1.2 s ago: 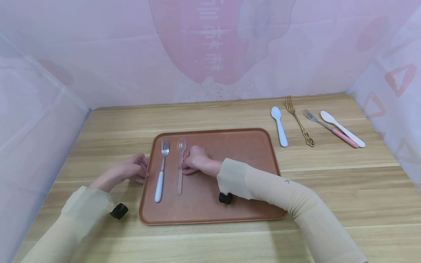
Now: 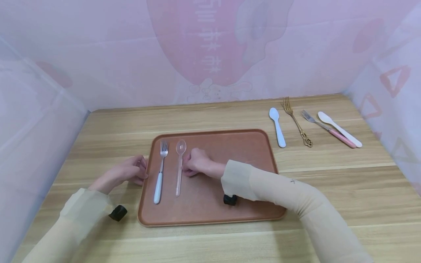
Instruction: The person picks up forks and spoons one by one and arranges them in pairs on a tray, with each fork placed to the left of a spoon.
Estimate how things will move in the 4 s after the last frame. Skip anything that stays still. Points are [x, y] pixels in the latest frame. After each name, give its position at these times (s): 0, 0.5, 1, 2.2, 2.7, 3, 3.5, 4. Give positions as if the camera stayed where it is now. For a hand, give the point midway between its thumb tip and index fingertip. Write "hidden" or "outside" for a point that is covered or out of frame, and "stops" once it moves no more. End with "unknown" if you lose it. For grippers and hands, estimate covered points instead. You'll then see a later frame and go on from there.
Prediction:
right hand: [179, 168] [190, 169] [201, 170] [229, 169] [240, 161] [246, 159] [253, 157] [261, 149]

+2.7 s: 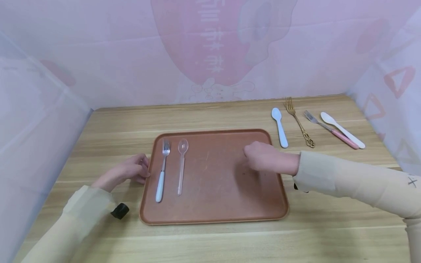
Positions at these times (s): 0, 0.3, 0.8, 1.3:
right hand: [242, 161] [249, 159] [255, 157] [263, 149]

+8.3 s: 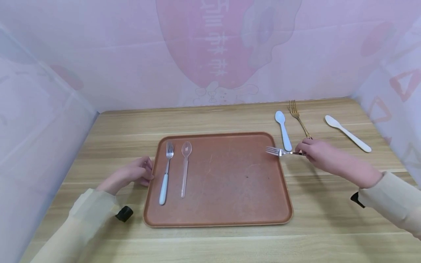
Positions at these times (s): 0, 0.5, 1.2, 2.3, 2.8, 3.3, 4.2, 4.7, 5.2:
pink-handled fork: [299, 153] [293, 157] [288, 163] [274, 166] [263, 167] [250, 167] [226, 169] [214, 169] [207, 171]
right hand: [296, 153] [290, 157] [282, 162] [264, 161] [253, 160] [240, 160] [218, 162] [205, 163] [199, 165]

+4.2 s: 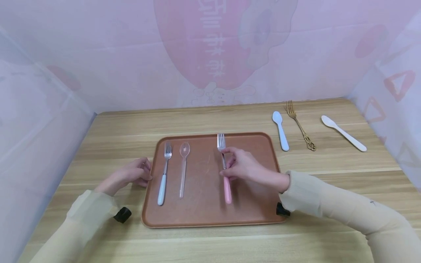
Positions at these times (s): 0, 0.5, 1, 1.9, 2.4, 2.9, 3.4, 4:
pink-handled fork: [224, 169] [212, 169] [205, 171] [202, 173] stops
right hand: [216, 162] [203, 163] [197, 165] [193, 167] [193, 168] [192, 168] [193, 167] [207, 166]

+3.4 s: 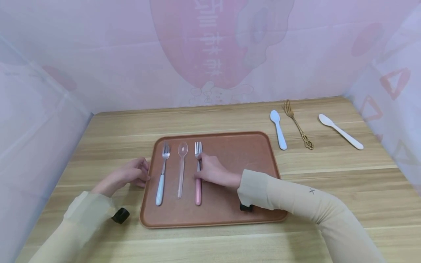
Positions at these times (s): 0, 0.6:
right hand: [191, 166] [205, 165]

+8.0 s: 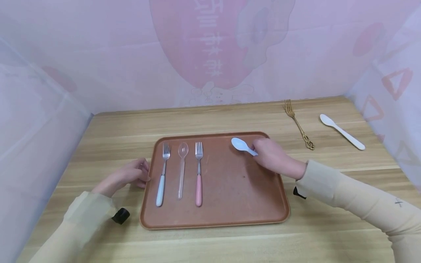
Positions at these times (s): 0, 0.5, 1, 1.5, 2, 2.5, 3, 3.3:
light blue plastic spoon: [254, 153] [246, 158] [241, 161] [233, 163] [225, 163] [221, 166] stops
right hand: [251, 154] [240, 158] [231, 157] [222, 156] [216, 156] [213, 161] stops

